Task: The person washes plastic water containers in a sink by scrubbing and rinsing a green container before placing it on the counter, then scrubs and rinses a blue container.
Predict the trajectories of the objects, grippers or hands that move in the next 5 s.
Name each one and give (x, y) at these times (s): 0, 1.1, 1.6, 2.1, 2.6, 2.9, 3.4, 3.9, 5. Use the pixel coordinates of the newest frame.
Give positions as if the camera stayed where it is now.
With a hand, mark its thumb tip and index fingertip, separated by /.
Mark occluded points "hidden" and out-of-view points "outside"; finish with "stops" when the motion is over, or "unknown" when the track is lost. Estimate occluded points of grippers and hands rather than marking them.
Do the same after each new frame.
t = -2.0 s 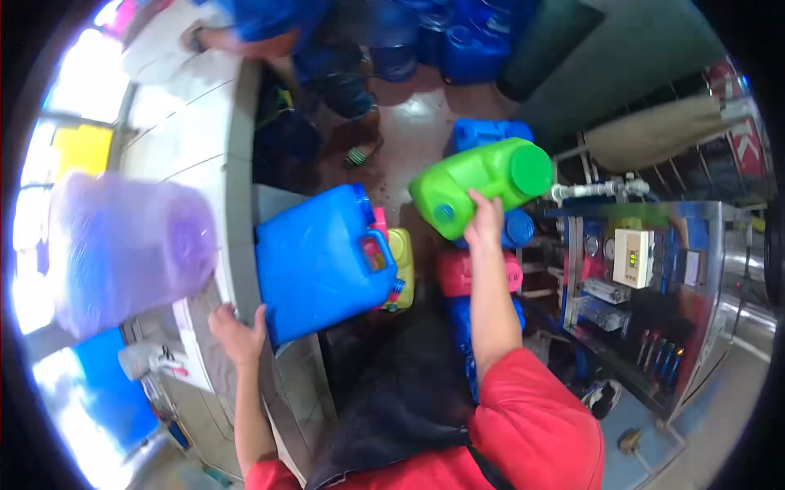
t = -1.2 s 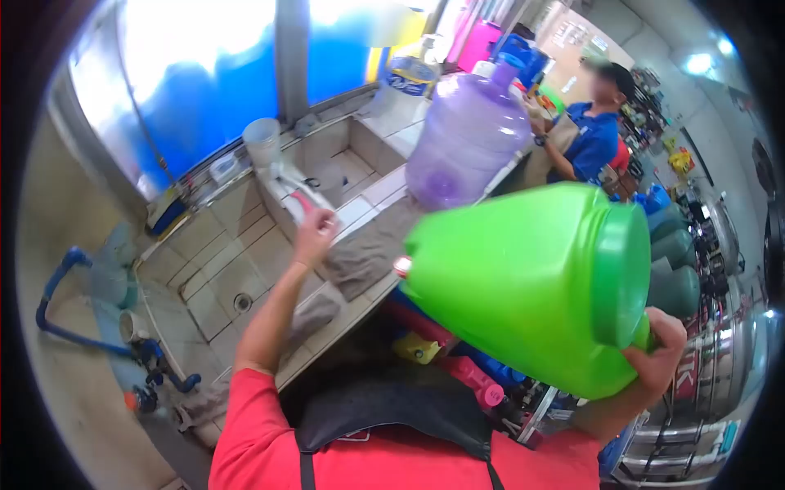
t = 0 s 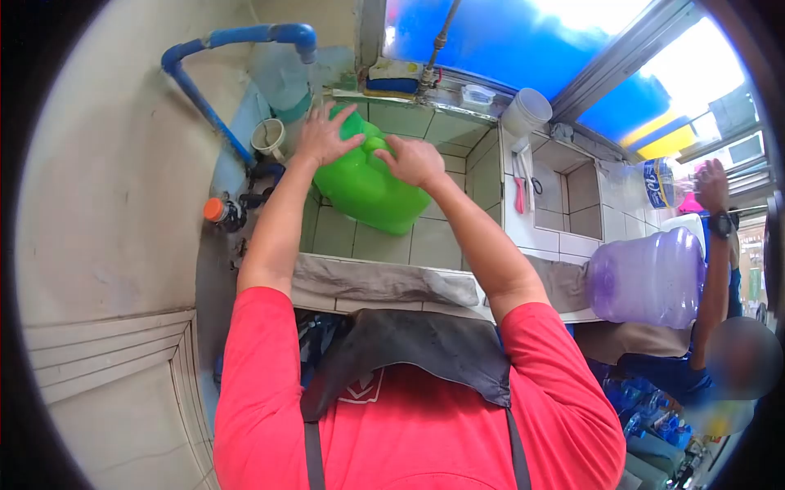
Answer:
green plastic water container: (370, 178) (368, 175) (381, 156) (387, 159) (388, 156) (388, 165) (399, 217) (391, 215) (391, 215)
white plastic tub: (526, 113) (526, 113) (526, 113) (523, 113) (525, 113) (524, 117) (394, 103) (333, 156) (389, 135)
clear bottle of teal soap: (282, 86) (282, 86) (282, 86) (282, 86) (282, 86) (282, 86) (282, 86) (276, 92) (312, 96)
left hand: (361, 139)/(354, 106) (362, 191)/(343, 160) (323, 120)/(314, 127) (373, 147)/(355, 133) (375, 143)/(356, 132) (379, 152)/(354, 141) (383, 212)/(360, 199) (268, 78)/(252, 68) (342, 102)/(374, 94)
right hand: (377, 154)/(389, 146) (328, 140)/(344, 120) (403, 108)/(417, 107) (518, 113)/(518, 111) (534, 98)/(534, 100) (511, 114)/(516, 105) (413, 126)/(395, 123) (354, 170)/(345, 172) (403, 151)/(394, 149)

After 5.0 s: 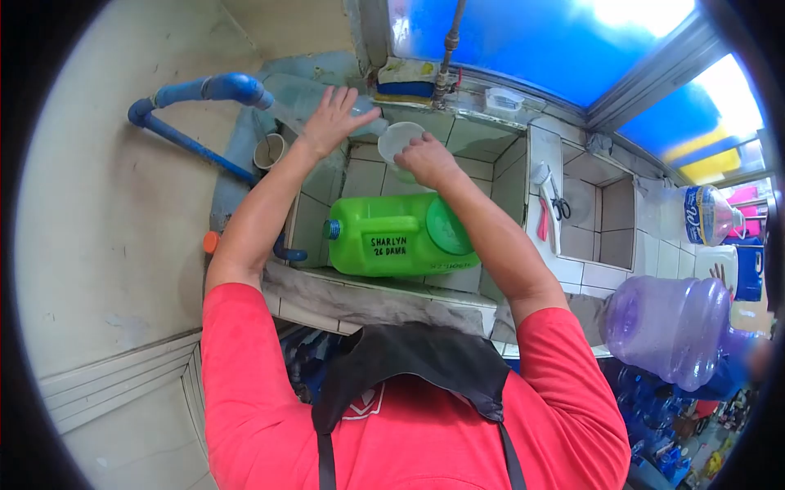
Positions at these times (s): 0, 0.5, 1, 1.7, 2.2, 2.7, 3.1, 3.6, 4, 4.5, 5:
green plastic water container: (400, 236) (400, 236) (400, 236) (396, 240) (406, 205) (389, 159) (394, 155) (385, 159) (389, 163) (421, 163) (420, 165)
white plastic tub: (401, 147) (400, 147) (351, 158) (390, 135) (562, 122) stops
clear bottle of teal soap: (316, 105) (313, 102) (310, 72) (285, 90) stops
left hand: (344, 116)/(379, 106) (341, 121)/(376, 108) (306, 88)/(297, 49) (357, 218)/(340, 180) (359, 182)/(363, 164) (340, 145)/(336, 127) (349, 148)/(339, 127) (323, 153)/(312, 143) (329, 148)/(314, 151) (339, 147)/(345, 144) (354, 160)/(345, 145)
right hand: (415, 166)/(406, 164) (415, 166)/(404, 165) (373, 177)/(367, 177) (398, 157)/(389, 151) (562, 120)/(559, 115) (569, 110)/(583, 104) (549, 213)/(555, 212) (415, 147)/(428, 139) (283, 172)/(292, 125) (364, 194)/(359, 130) (365, 192)/(361, 130)

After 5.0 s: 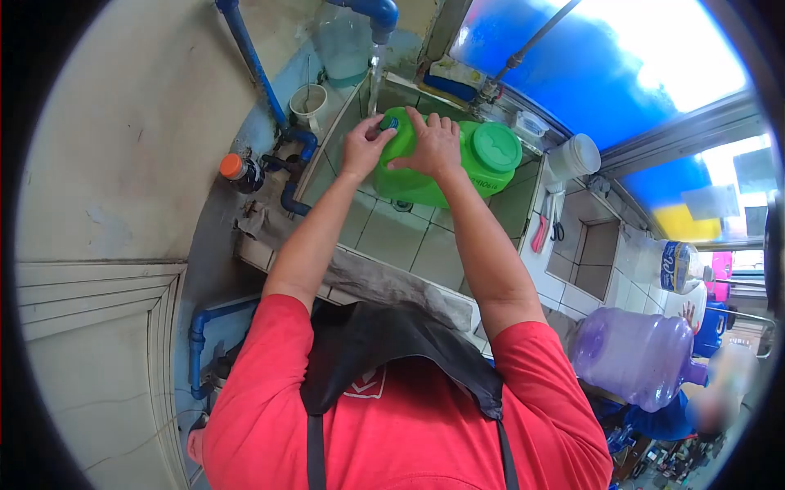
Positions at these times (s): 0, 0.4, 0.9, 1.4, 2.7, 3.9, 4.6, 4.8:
green plastic water container: (442, 159) (444, 158) (448, 163) (451, 178) (452, 176) (446, 167) (435, 162) (436, 161)
pink-handled knife: (541, 227) (541, 227) (541, 227) (541, 227) (541, 227) (544, 226) (501, 245) (465, 254)
left hand: (390, 134)/(385, 118) (375, 137)/(377, 119) (402, 136)/(394, 124) (397, 152)/(392, 134) (405, 147)/(398, 145) (452, 222)/(437, 173) (452, 215)/(429, 175) (461, 214)/(436, 177)
right hand: (394, 166)/(411, 107) (396, 164)/(411, 106) (408, 173)/(413, 116) (402, 181)/(419, 124) (402, 186)/(418, 131) (518, 240)/(535, 234) (500, 262)/(501, 253) (473, 272)/(469, 263)

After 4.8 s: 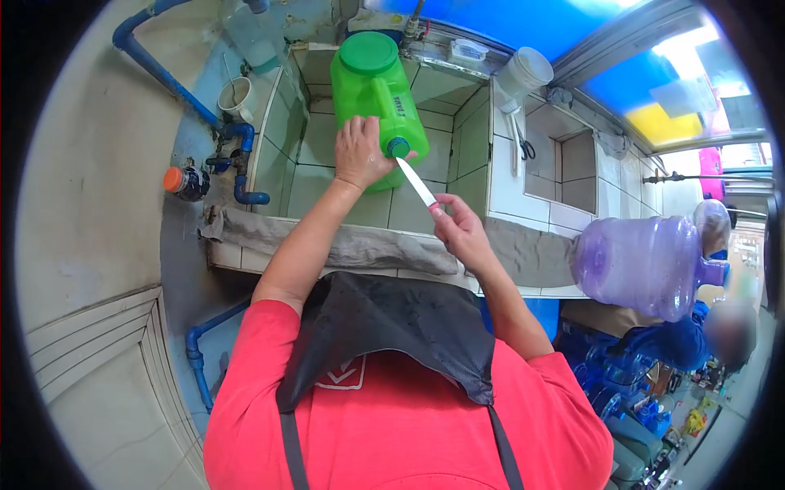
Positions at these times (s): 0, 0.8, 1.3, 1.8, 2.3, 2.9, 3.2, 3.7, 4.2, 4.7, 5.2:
pink-handled knife: (424, 192) (467, 144) (506, 134) (506, 155) stops
left hand: (412, 154)/(375, 124) (386, 169)/(366, 123) (299, 114)/(306, 98) (296, 97)/(296, 98) (303, 103)/(304, 102) (308, 106)/(304, 104) (303, 101)/(301, 102) (315, 140)/(310, 144) (301, 119)/(313, 106) (314, 104)/(313, 101) (297, 102)/(286, 82)
right hand: (438, 209)/(433, 202) (466, 136)/(472, 126) (495, 144)/(505, 136) (342, 139)/(320, 81) (345, 145)/(319, 85) (347, 149)/(322, 87) (343, 145)/(323, 83) (341, 142)/(325, 79) (341, 142)/(326, 79) (341, 142)/(327, 79) (321, 124)/(326, 79)

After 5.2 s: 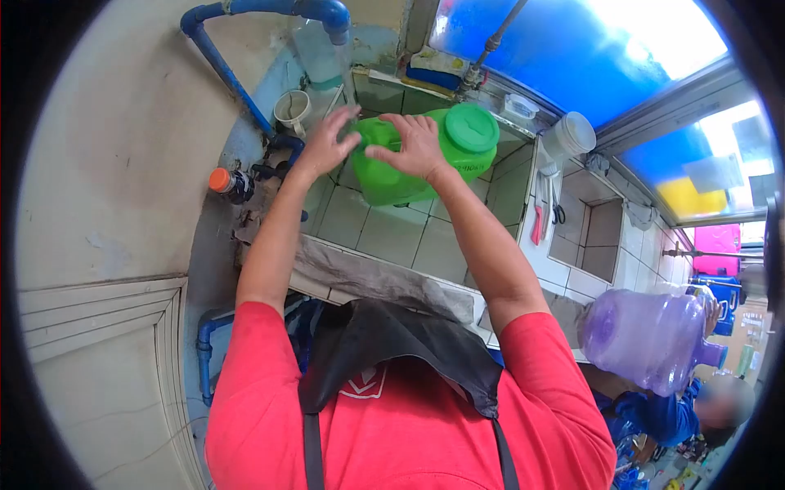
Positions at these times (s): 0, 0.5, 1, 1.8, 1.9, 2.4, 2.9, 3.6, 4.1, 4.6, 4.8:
green plastic water container: (423, 154) (365, 168) (377, 173) (386, 186) (379, 183) (377, 168) (413, 149) (411, 154) (404, 158) (411, 151) (412, 152)
white soapy scrubbing pad: hidden hidden hidden hidden hidden hidden hidden (528, 107) (432, 124) (477, 138) (482, 134)
left hand: (352, 131)/(345, 108) (414, 213)/(383, 180) (374, 127)/(390, 96) (371, 139)/(377, 97) (376, 130)/(373, 86) (374, 180)/(348, 151) (377, 141)/(371, 123) (390, 139)/(378, 123) (399, 134)/(373, 127) stops
right hand: (372, 159)/(384, 115) (339, 49)/(325, 71) (380, 175)/(396, 152) (375, 179)/(389, 168) (366, 177)/(382, 168) (560, 116)/(562, 113) (570, 124)/(575, 124) (529, 113)/(527, 98) (429, 122)/(433, 107) (462, 125)/(476, 137) (483, 119)/(496, 126)

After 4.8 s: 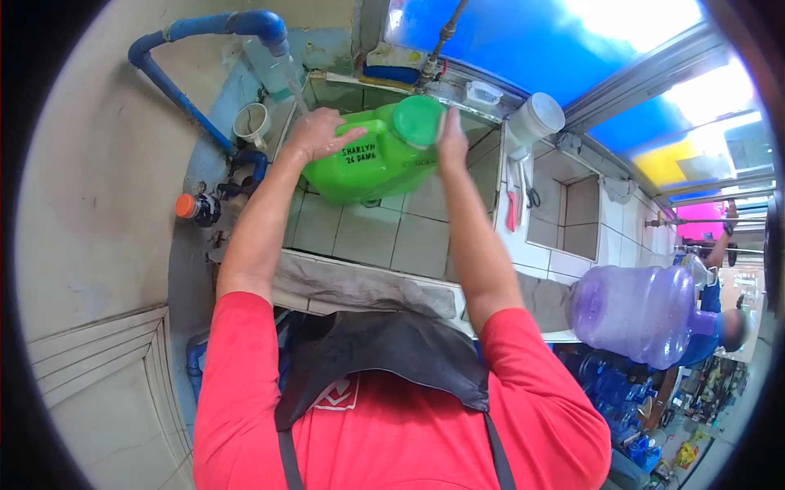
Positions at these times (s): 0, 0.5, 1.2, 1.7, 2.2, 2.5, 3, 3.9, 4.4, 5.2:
green plastic water container: (374, 152) (369, 164) (356, 165) (375, 162) (377, 176) (386, 177) (381, 172) (367, 164) stops
white soapy scrubbing pad: (445, 125) (349, 120) (383, 186) (432, 196) (435, 200) (466, 150) (467, 157) (427, 123) (366, 138) (377, 173)
left hand: (361, 131)/(338, 132) (330, 93)/(315, 74) (322, 150)/(316, 154) (339, 134)/(335, 134) (326, 166)/(326, 157) (336, 168)/(336, 159) (313, 178)/(316, 163) (377, 141)/(374, 123) (352, 116)/(341, 103) (329, 152)/(326, 152)
right hand: (445, 110)/(460, 115) (343, 127)/(354, 126) (362, 202)/(386, 175) (426, 185)/(434, 190) (434, 188)/(446, 197) (454, 146)/(468, 139) (480, 156)/(457, 151) (420, 140)/(426, 134) (362, 147)/(380, 130) (351, 202)/(372, 167)

